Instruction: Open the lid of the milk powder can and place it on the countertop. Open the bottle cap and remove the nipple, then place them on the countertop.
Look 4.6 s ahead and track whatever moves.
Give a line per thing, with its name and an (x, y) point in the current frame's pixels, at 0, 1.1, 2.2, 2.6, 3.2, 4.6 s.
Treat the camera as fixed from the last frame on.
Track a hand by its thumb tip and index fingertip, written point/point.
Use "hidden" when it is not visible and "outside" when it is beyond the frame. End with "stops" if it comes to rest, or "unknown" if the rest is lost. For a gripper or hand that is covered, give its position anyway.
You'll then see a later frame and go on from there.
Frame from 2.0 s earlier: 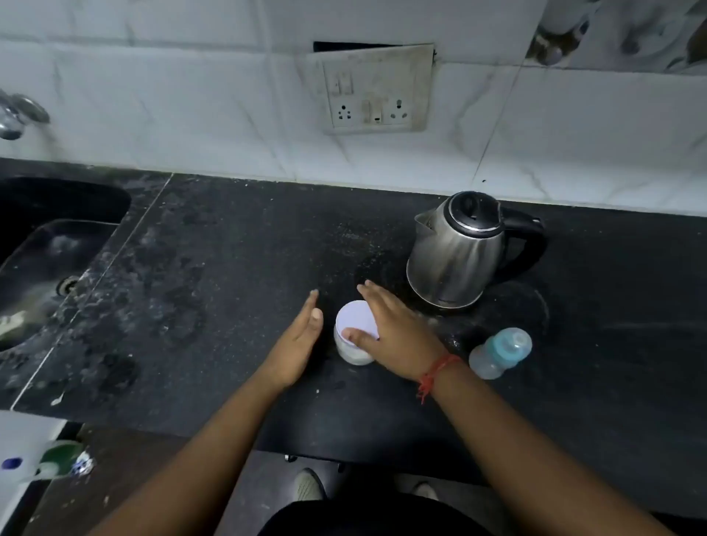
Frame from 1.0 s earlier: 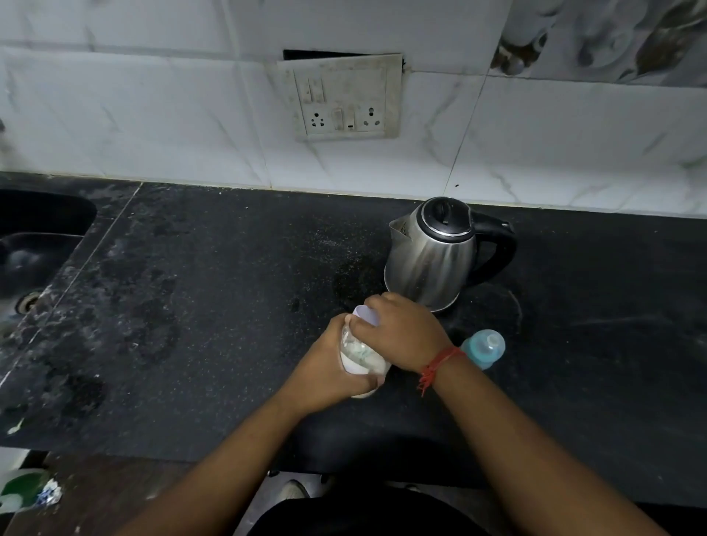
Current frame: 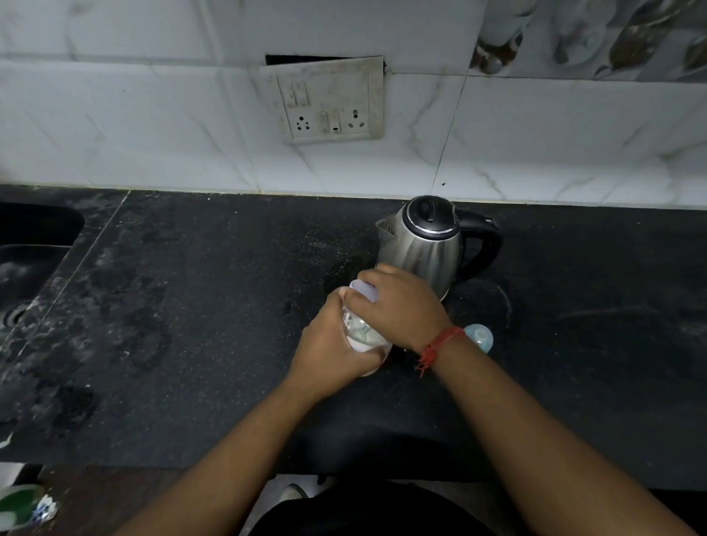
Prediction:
clear milk powder jar: (363, 335) (355, 334) (301, 332) (296, 341) (290, 340) (290, 340)
lavender jar lid: (365, 291) (366, 305) (364, 339) (371, 347) (378, 340) (378, 340)
clear baby bottle: (451, 358) (451, 358) (451, 358) (451, 358) hidden (421, 347)
bottle nipple with teal ring: (476, 340) (476, 340) (476, 340) (476, 340) (476, 340) (432, 328)
clear bottle cap: (479, 337) (479, 337) (479, 337) (479, 337) (479, 337) (464, 314)
left hand: (388, 349)/(367, 302) (373, 360)/(355, 294) (321, 360)/(288, 315) (314, 370)/(282, 322) (354, 334)/(330, 285) (440, 362)/(429, 315)
right hand: (346, 288)/(366, 300) (354, 321)/(352, 272) (357, 360)/(380, 336) (368, 375)/(385, 343) (398, 326)/(401, 301) (443, 302)/(445, 314)

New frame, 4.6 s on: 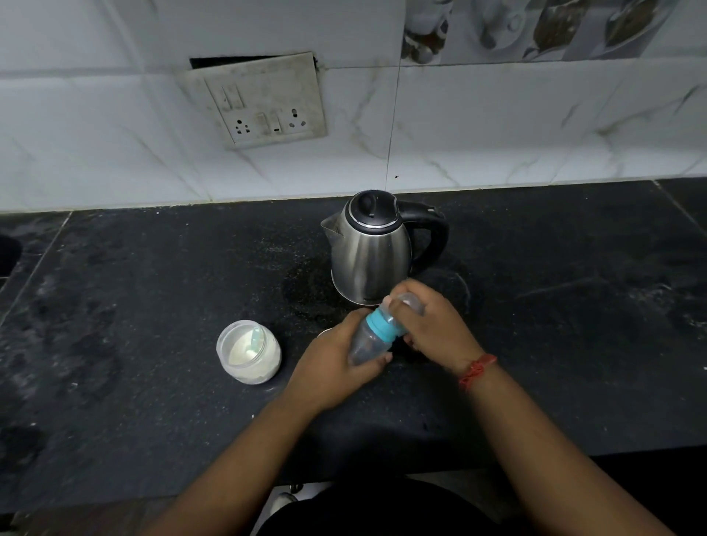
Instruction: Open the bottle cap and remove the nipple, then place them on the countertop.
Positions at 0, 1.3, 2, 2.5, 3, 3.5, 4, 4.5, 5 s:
clear baby bottle: (367, 345) (366, 338) (372, 341) (362, 341) (368, 346) (366, 347) (376, 328) (390, 338) (387, 337)
bottle nipple with teal ring: (386, 323) (381, 308) (391, 293) (371, 287) (378, 295) (380, 297) (426, 315) (416, 342) (420, 342)
clear bottle cap: (408, 306) (462, 338) stops
left hand: (390, 357)/(377, 311) (389, 347)/(372, 308) (392, 360)/(392, 344) (388, 348)/(384, 323) (395, 354)/(392, 326) (393, 357)/(390, 330) (393, 346)/(381, 308) (401, 353)/(394, 328) (399, 365)/(377, 314)
right hand: (388, 297)/(391, 309) (371, 317)/(371, 301) (356, 305)/(356, 306) (369, 291)/(359, 251) (378, 296)/(372, 261) (379, 310)/(373, 272) (415, 333)/(425, 303) (412, 360)/(421, 334) (409, 354)/(422, 306)

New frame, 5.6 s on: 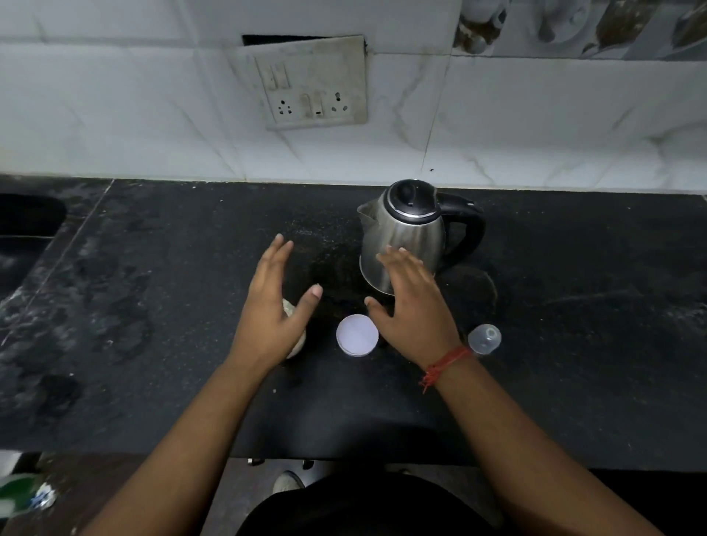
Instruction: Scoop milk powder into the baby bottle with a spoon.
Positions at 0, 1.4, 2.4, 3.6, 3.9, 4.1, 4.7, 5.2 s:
clear milk powder jar: (293, 332) (308, 332) (309, 314) (278, 318) stops
clear baby bottle: hidden (407, 326) (407, 326) (407, 326) (413, 328) (416, 326) (391, 303) (378, 300)
small mint green scoop: hidden (316, 326) (318, 305) (399, 270) (452, 281) (461, 288) (417, 289) (402, 288)
left hand: (317, 285)/(291, 241) (330, 354)/(316, 304) (330, 333)/(308, 290) (370, 315)/(351, 266) (422, 343)/(406, 299) (424, 342)/(421, 311) (406, 316)/(396, 280) (394, 314)/(389, 281)
right hand: (368, 297)/(380, 254) (324, 324)/(326, 310) (336, 301)/(335, 303) (423, 279)/(417, 279) (472, 291)/(469, 291) (480, 296)/(476, 297) (436, 287)/(431, 286) (418, 289)/(415, 293)

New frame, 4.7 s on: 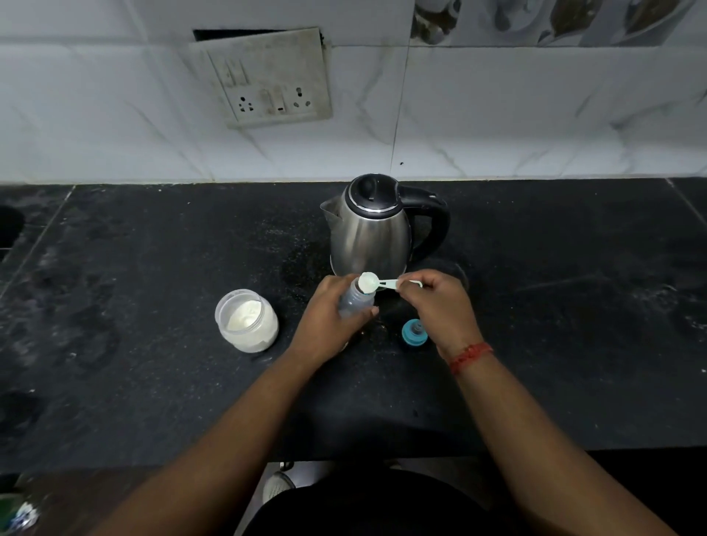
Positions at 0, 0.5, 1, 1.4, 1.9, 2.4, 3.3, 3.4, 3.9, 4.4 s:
clear baby bottle: (356, 300) (341, 297) (327, 295) (328, 295) (327, 293) (344, 300) (375, 320) (375, 321) (368, 323) (368, 323)
small mint green scoop: (380, 284) (365, 285) (341, 288) (342, 282) (342, 283) (367, 273) (409, 280) (405, 279) (346, 256) (247, 294)
left hand: (373, 312)/(363, 276) (360, 310)/(354, 278) (348, 306)/(341, 276) (347, 309)/(339, 275) (347, 307)/(339, 273) (361, 308)/(353, 274) (387, 333)/(381, 303) (387, 335)/(379, 301) (281, 274)/(272, 249) (178, 288)/(170, 265)
right hand: (399, 281)/(394, 280) (381, 285)/(379, 288) (352, 298)/(362, 298) (351, 285)/(361, 288) (349, 283)/(361, 287) (390, 274)/(387, 276) (432, 285)/(426, 287) (428, 284)/(423, 286) (370, 261)/(365, 264) (256, 289)/(260, 291)

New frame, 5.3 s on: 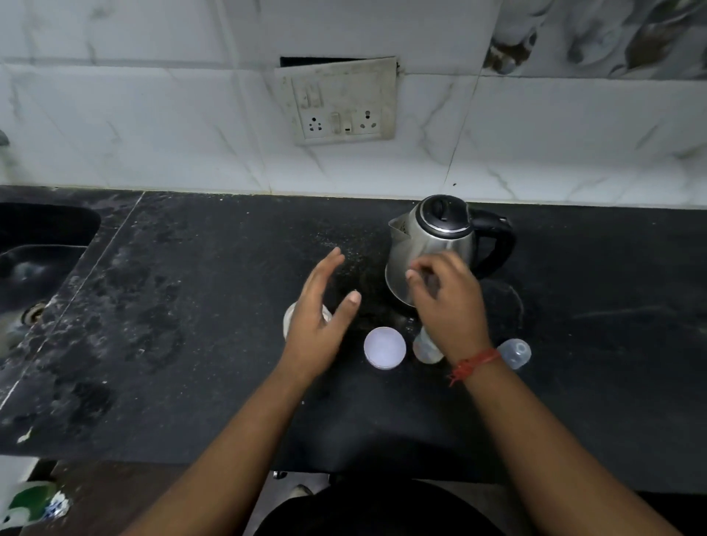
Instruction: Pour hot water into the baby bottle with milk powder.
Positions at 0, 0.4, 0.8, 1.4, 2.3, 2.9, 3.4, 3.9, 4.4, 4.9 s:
clear baby bottle: (426, 347) (426, 347) (436, 339) (428, 324) (362, 255) (350, 251) (347, 256) (351, 258) (353, 254) (356, 253)
steel electric kettle: (434, 248) (434, 248) (436, 252) (443, 258) (467, 254) (460, 266) (462, 265) (465, 264) (466, 258) (467, 254)
left hand: (355, 292)/(344, 254) (441, 350)/(421, 301) (449, 358)/(432, 318) (442, 336)/(437, 309) (385, 263)/(369, 231) (370, 268)/(358, 233) (365, 274)/(350, 235) (368, 274)/(353, 236) (373, 274)/(357, 238) (375, 272)/(363, 239)
right hand: (413, 271)/(411, 270) (496, 262)/(520, 242) (486, 253)/(493, 239) (489, 270)/(490, 256) (530, 242)/(530, 221) (527, 227)/(527, 210) (518, 214)/(516, 204) (515, 210)/(515, 202) (514, 204)/(518, 199) (512, 201)/(516, 195)

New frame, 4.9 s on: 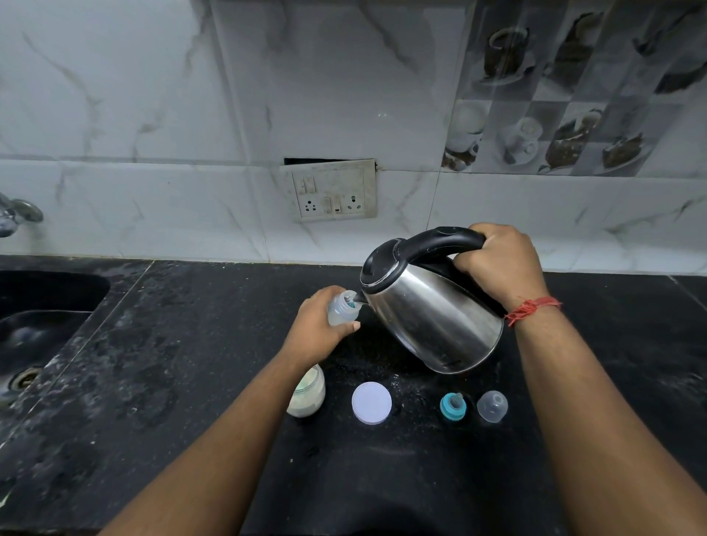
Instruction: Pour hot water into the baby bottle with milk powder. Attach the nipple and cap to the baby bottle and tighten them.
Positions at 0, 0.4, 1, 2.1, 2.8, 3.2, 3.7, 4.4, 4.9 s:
clear baby bottle: (344, 308) (346, 308) (348, 306) (348, 306) (356, 328) (360, 337) (370, 335) (382, 377) (380, 382)
bottle nipple with teal ring: (453, 406) (453, 406) (453, 406) (453, 406) (453, 406) (453, 406) (453, 406) (452, 404) (440, 375)
steel electric kettle: (430, 304) (430, 302) (431, 299) (431, 298) (426, 305) (414, 309) (421, 315) stops
left hand: (359, 326)/(349, 297) (358, 324)/(350, 298) (362, 322)/(347, 297) (362, 321)/(350, 296) (373, 339)/(358, 314) (377, 349)/(361, 321) (387, 348)/(374, 319) (399, 391)/(387, 357) (398, 397)/(385, 363)
right hand: (462, 263)/(463, 259) (461, 264)/(462, 260) (462, 260)/(463, 255) (465, 259)/(465, 253) (474, 308)/(472, 287) (456, 316)/(450, 292) (459, 324)/(459, 300) (446, 415)/(449, 378) (435, 386)/(435, 361)

